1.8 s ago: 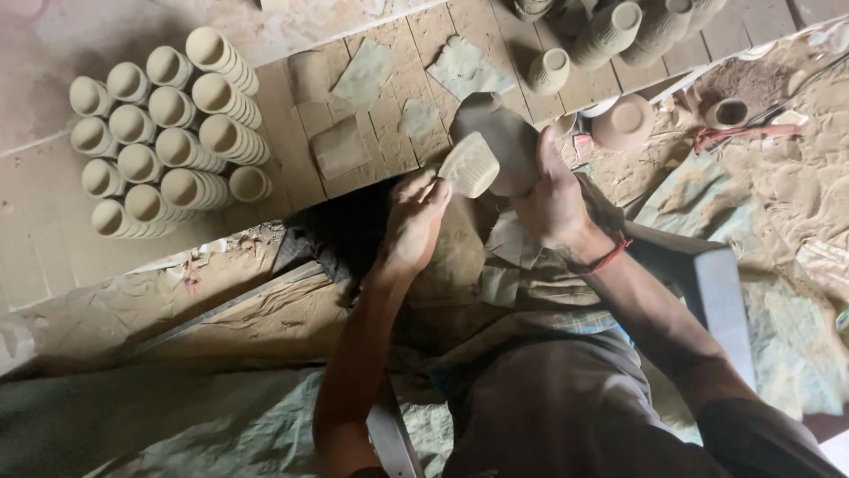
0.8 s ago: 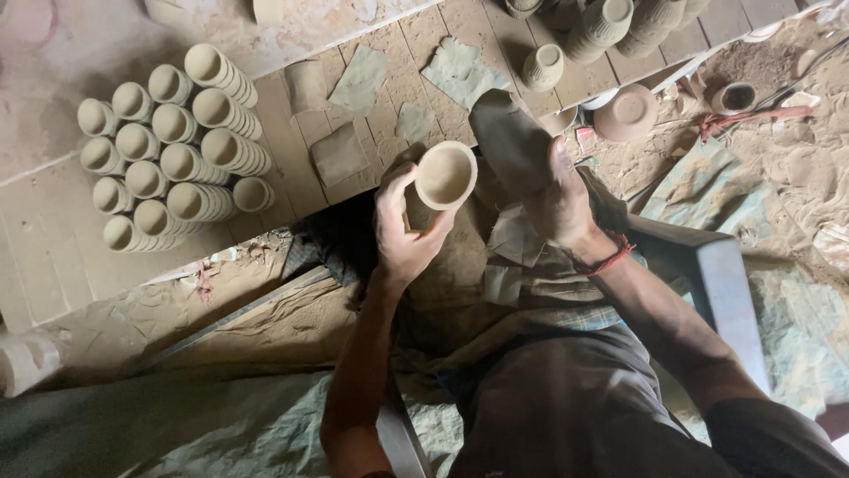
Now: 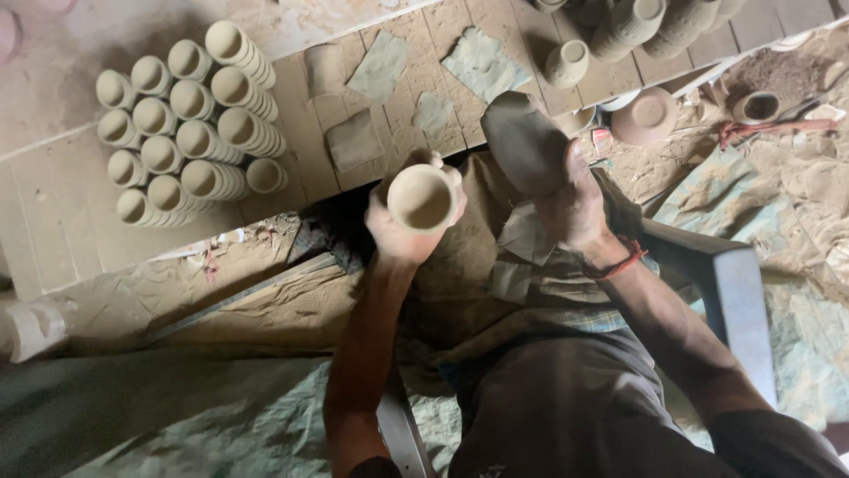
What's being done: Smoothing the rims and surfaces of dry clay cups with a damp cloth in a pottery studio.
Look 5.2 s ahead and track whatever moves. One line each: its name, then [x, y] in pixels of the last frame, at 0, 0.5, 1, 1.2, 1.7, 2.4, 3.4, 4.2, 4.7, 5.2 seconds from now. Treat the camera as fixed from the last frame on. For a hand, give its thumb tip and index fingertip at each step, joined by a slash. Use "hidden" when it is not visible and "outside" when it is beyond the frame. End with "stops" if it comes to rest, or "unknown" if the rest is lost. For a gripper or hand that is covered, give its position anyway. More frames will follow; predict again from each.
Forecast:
small ribbed clay cup: [422, 199] [445, 179] [446, 173] [464, 175] [483, 183] [505, 189] hidden hidden hidden [472, 210]
dark grey smoothing cloth: [525, 143] [523, 148] [521, 150] [524, 150] [515, 172] [527, 170] hidden [541, 216] [549, 219] [543, 204]
left hand: [384, 196]/[435, 164] [395, 180]/[441, 148] [416, 160]/[440, 144] [439, 166]/[447, 142] [504, 203]/[468, 156] [513, 218]/[486, 171] [471, 189]/[476, 186] [530, 227]/[528, 230] [589, 320]/[566, 325] [441, 173]/[465, 179]
right hand: [579, 145]/[538, 125] [576, 146]/[537, 127] [576, 144]/[547, 124] [576, 142]/[540, 127] [571, 138]/[487, 142] [526, 159]/[492, 137] [488, 168]/[473, 173] [536, 164]/[530, 176] [508, 217]/[499, 218] [532, 156]/[516, 170]

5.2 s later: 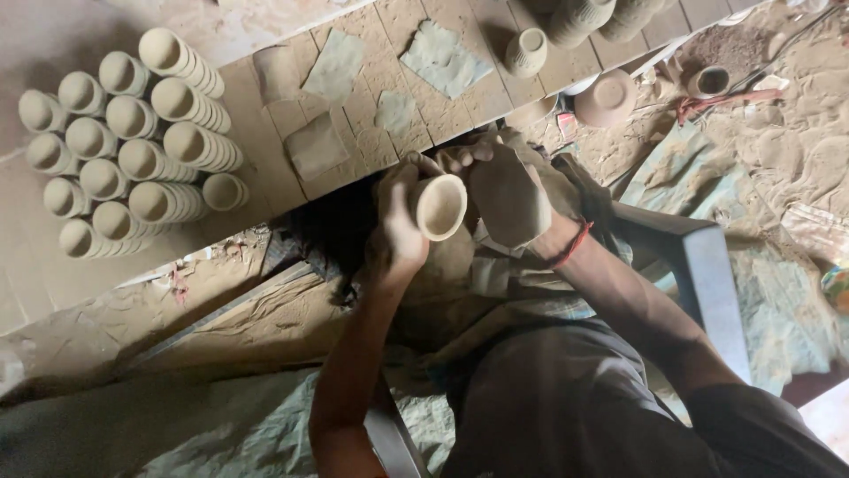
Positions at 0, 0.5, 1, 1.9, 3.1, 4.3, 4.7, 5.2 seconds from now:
small ribbed clay cup: [439, 207] [464, 213] [457, 216] [463, 213] [472, 235] hidden [490, 230] [487, 218]
dark grey smoothing cloth: [509, 197] [485, 218] [474, 218] [483, 216] [496, 228] hidden [510, 214] [506, 211]
left hand: [404, 171]/[429, 175] [455, 194]/[465, 184] [442, 205]/[450, 188] [447, 191]/[451, 184] [452, 197]/[462, 187] [463, 176]/[475, 156] [468, 181]/[474, 169] [447, 188]/[466, 160]
right hand: [495, 149]/[480, 163] [480, 145]/[445, 168] [450, 179]/[431, 167] [473, 135]/[451, 159] [452, 160]/[435, 187] [462, 172]/[439, 204] [454, 153]/[433, 170] [473, 176]/[464, 155]

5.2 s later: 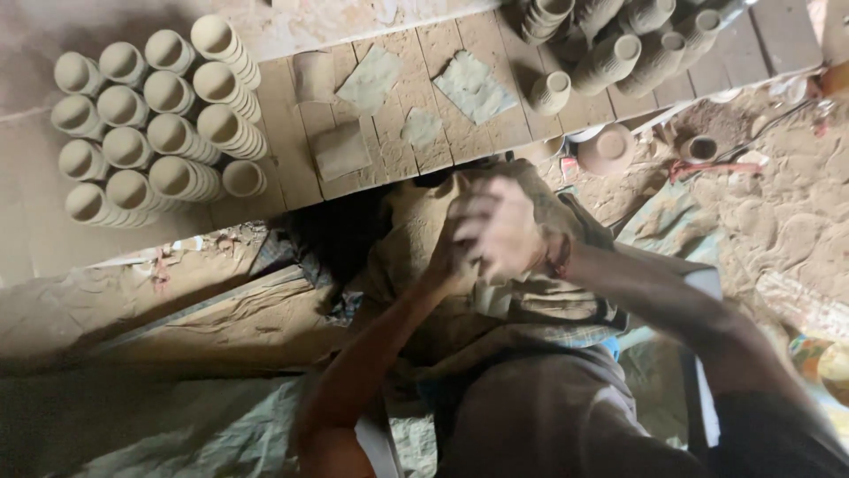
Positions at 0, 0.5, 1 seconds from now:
left hand: [475, 196]/[491, 174] [507, 200]/[510, 194] [546, 190]/[546, 185]
right hand: [491, 192]/[483, 173] [512, 171]/[487, 174] [506, 174]/[469, 163]

